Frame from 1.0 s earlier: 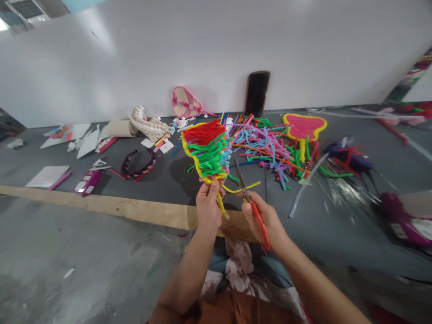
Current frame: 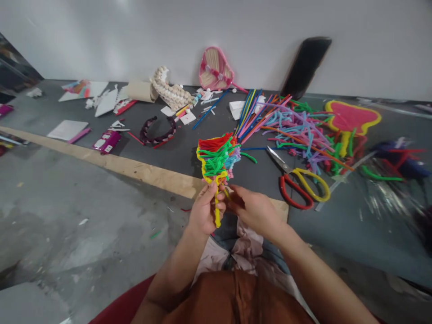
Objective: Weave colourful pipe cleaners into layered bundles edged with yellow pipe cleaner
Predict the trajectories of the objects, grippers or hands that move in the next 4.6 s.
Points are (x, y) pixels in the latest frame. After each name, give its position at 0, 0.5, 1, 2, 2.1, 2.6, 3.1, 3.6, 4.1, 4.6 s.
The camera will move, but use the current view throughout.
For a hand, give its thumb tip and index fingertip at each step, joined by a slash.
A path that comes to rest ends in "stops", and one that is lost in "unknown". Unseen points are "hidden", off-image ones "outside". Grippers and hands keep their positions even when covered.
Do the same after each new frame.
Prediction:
woven pipe cleaner bundle with yellow edge: (217, 158) (221, 156) (227, 153) (226, 155) (231, 154) (236, 158) (243, 160) (229, 154) (233, 161) (226, 158)
left hand: (217, 180)/(218, 181) (220, 181)/(221, 180) (226, 184)/(224, 187) (229, 187)/(225, 187) (232, 190)/(227, 190) (232, 188)/(234, 190) (233, 194)/(231, 197) (232, 189)/(228, 195) (233, 191)/(229, 193) (228, 189)/(226, 189)
right hand: (230, 200)/(226, 195) (250, 196)/(242, 194) (240, 185)/(231, 181) (249, 183)/(244, 181) (246, 181)/(241, 181) (246, 191)/(241, 190) (244, 193)/(239, 195) (242, 191)/(242, 193) (251, 179)/(247, 179) (243, 191)/(235, 189)

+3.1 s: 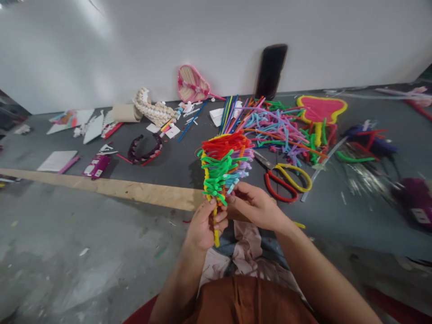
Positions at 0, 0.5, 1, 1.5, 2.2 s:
woven pipe cleaner bundle with yellow edge: (224, 166) (212, 162) (215, 168) (210, 166) (200, 162)
left hand: (218, 200)/(219, 202) (218, 195)/(216, 202) (219, 197)/(217, 199) (214, 195)/(214, 196) (211, 193)/(210, 197)
right hand: (229, 197)/(226, 200) (228, 196)/(229, 198) (234, 183)/(230, 183) (230, 195)/(224, 194) (225, 206)/(220, 207)

